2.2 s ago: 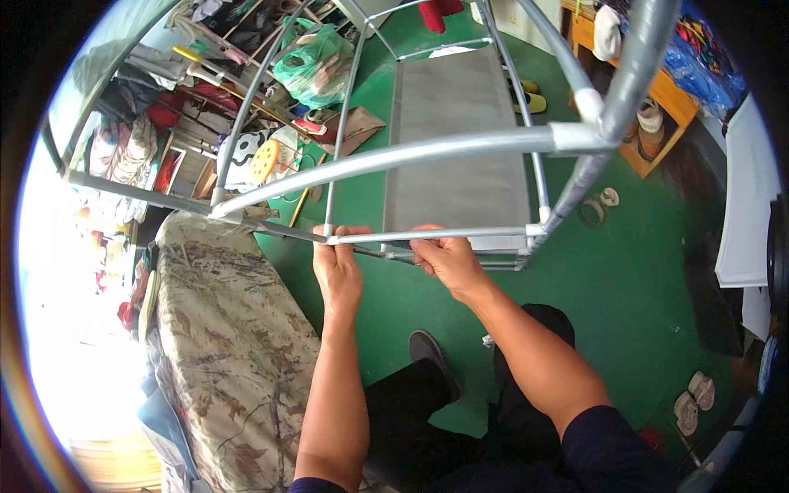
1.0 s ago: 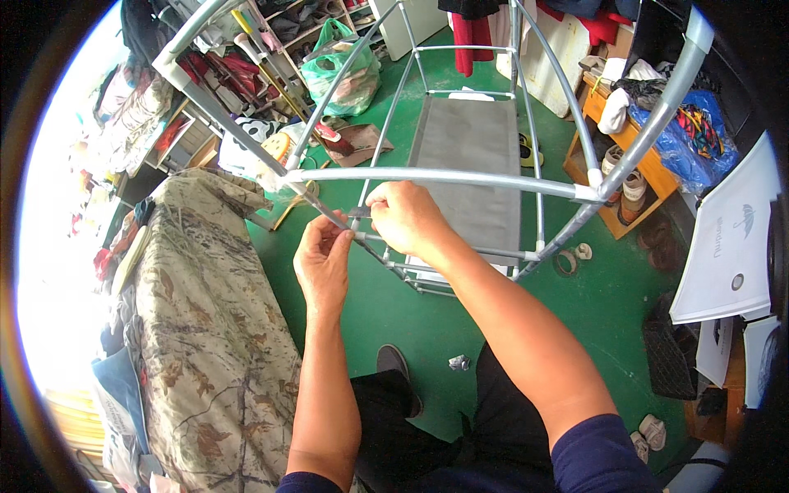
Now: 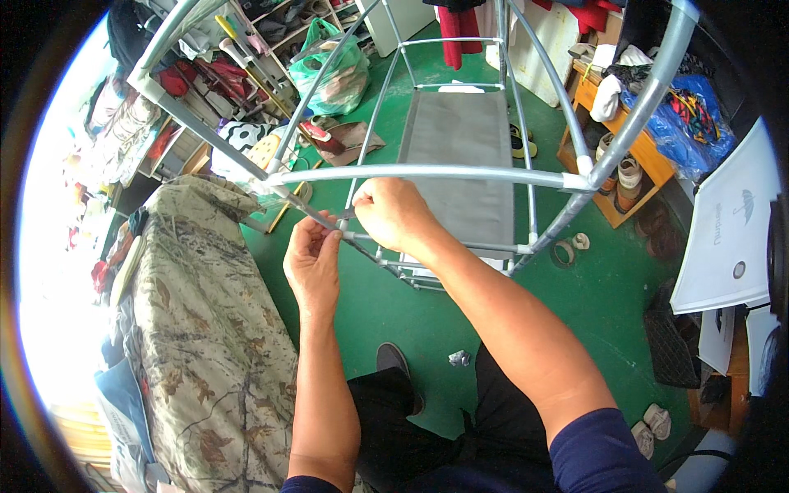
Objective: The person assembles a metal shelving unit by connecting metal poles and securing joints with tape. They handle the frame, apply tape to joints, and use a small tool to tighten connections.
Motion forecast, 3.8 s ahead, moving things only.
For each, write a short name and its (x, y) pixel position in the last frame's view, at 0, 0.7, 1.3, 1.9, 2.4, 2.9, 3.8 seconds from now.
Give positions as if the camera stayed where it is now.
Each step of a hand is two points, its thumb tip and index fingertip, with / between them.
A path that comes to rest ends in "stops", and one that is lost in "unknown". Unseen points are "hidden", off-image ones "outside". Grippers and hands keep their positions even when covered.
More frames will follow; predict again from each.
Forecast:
small flat metal blade: (349, 213) (346, 218) (364, 197) (370, 190) (370, 192) (367, 197) (357, 219)
left hand: (336, 234)/(325, 214) (334, 234)/(323, 214) (335, 234)/(325, 216) (339, 232)/(335, 218) (347, 217)/(331, 209) (327, 232)/(327, 218) (346, 227)/(354, 227)
right hand: (366, 206)/(368, 211) (363, 208)/(369, 214) (381, 193)/(380, 191) (392, 185)/(389, 188) (391, 190)/(385, 184) (388, 193)/(382, 191) (381, 222)/(373, 211)

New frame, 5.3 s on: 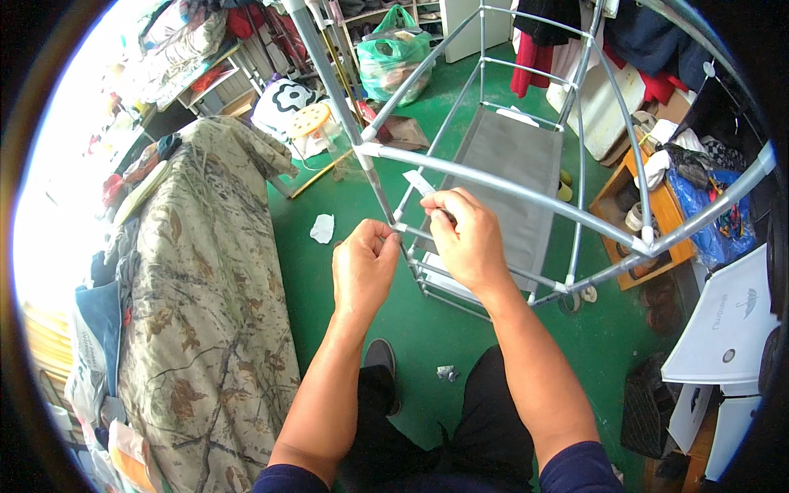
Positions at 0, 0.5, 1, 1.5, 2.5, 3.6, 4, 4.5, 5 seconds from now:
small flat metal blade: (425, 189) (404, 202) (408, 198) (403, 197) (405, 198) (400, 185) (437, 177) stops
left hand: (393, 239)/(386, 242) (400, 240)/(392, 237) (398, 242)/(376, 231) (395, 239)/(375, 231) (391, 227)/(383, 227) (390, 225)/(388, 211) (391, 229)/(396, 219) (392, 226)/(391, 228) (401, 245)/(393, 250)
right hand: (439, 213)/(432, 205) (411, 232)/(409, 222) (410, 219)/(410, 218) (406, 218)/(404, 216) (408, 220)/(409, 217) (396, 212)/(401, 202) (433, 202)/(436, 199) (438, 201)/(443, 199) (438, 200)/(437, 194)

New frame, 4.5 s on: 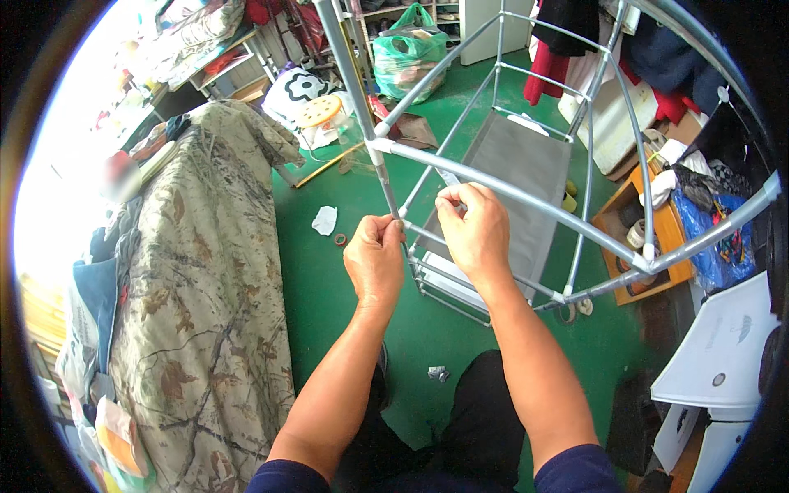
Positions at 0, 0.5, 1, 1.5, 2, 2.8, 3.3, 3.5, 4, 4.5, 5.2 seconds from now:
small flat metal blade: (451, 181) (447, 180) (454, 173) (461, 166) (467, 160) (457, 192) (469, 200) (476, 207) hidden hidden (479, 147)
left hand: (395, 223)/(394, 225) (403, 243)/(395, 246) (392, 166)/(364, 150) (414, 176)/(392, 161) (418, 199)/(395, 171) (379, 165)/(384, 163) (396, 157)/(403, 162) (397, 161)/(405, 165) (426, 226)/(385, 153) (399, 177)/(395, 116) (371, 148)/(382, 112)
right hand: (443, 202)/(448, 200) (444, 201)/(442, 195) (447, 202)/(443, 195) (462, 200)/(456, 190) (484, 202)/(478, 191) (445, 196)/(445, 176) (458, 203)/(458, 187) (468, 207)/(465, 196) (472, 217)/(471, 210) (469, 219)/(469, 210) (483, 180)/(481, 165)

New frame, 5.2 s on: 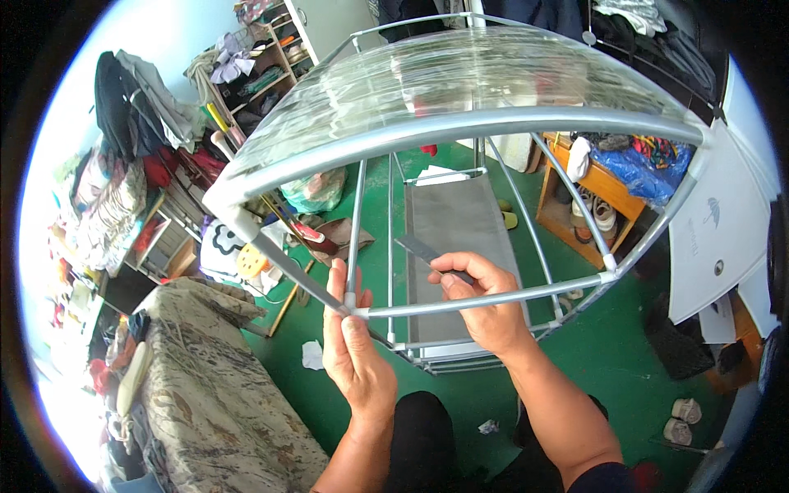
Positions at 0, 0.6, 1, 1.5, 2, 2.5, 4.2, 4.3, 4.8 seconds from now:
small flat metal blade: (427, 254) (402, 250) (392, 251) (379, 266) (371, 271) (365, 277) (403, 252) (404, 252) (412, 251)
left hand: (346, 314)/(333, 271) (334, 319)/(316, 304) (326, 311)/(316, 305) (323, 315)/(316, 296) (329, 312)/(324, 300) (328, 311)/(326, 307) (341, 323)/(330, 297) (341, 323)/(331, 298) (332, 322)/(316, 293)
right hand: (445, 281)/(436, 268) (425, 259)/(413, 250) (408, 265)/(392, 255) (394, 268)/(376, 268) (381, 271)/(368, 274) (376, 276)/(364, 283) (417, 248)/(407, 251) (418, 248)/(409, 252) (428, 248)/(418, 252)

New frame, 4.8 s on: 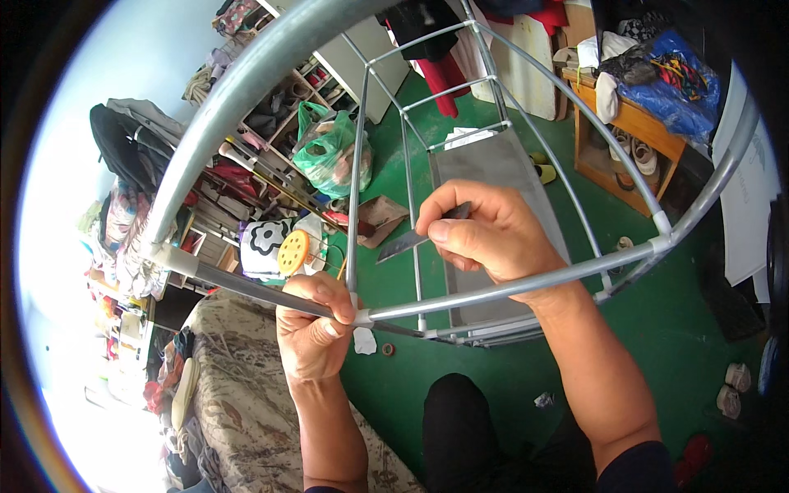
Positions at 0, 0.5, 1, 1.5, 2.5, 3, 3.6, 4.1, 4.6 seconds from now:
small flat metal blade: (414, 237) (405, 257) (386, 267) (386, 274) (390, 274) (407, 255) stops
left hand: (337, 327)/(320, 297) (319, 334)/(305, 286) (359, 328)/(350, 309) (364, 326)/(357, 305) (364, 326)/(362, 306) (366, 331)/(372, 309) (360, 333)/(375, 325) (369, 316)/(380, 311) (369, 309)/(380, 305)
right hand: (432, 230)/(422, 236) (413, 248)/(407, 260) (393, 255)/(383, 268) (395, 263)/(386, 275) (400, 266)/(387, 271) (426, 238)/(414, 245) stops

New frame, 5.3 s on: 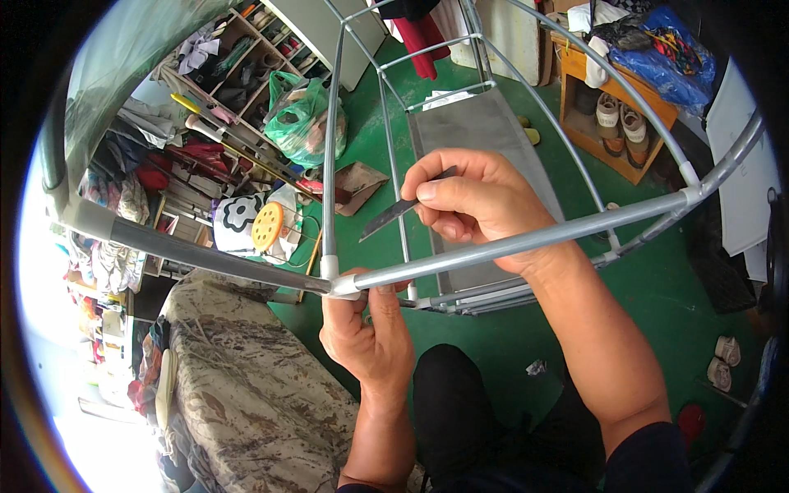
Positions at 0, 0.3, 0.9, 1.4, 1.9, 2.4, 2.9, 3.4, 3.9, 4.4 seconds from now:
small flat metal blade: (399, 208) (406, 208) (411, 208) (436, 205) (459, 251) (422, 400) (536, 306) (613, 307) hidden hidden
left hand: (378, 275)/(374, 274) (372, 284)/(376, 267) (365, 284)/(379, 271) (370, 302)/(388, 281) (295, 261)/(326, 265) (237, 226)/(256, 219) (230, 214)/(237, 206) (227, 223)/(231, 225) (209, 240)/(215, 241) (217, 240)/(211, 233)
right hand: (421, 189)/(408, 195) (427, 189)/(412, 196) (428, 191)/(416, 195) (445, 205)/(440, 210) (453, 270)/(456, 258) (423, 414)/(424, 399) (550, 322)/(553, 318) (613, 319)/(614, 315) (620, 233)/(622, 218) (618, 226)/(619, 217)

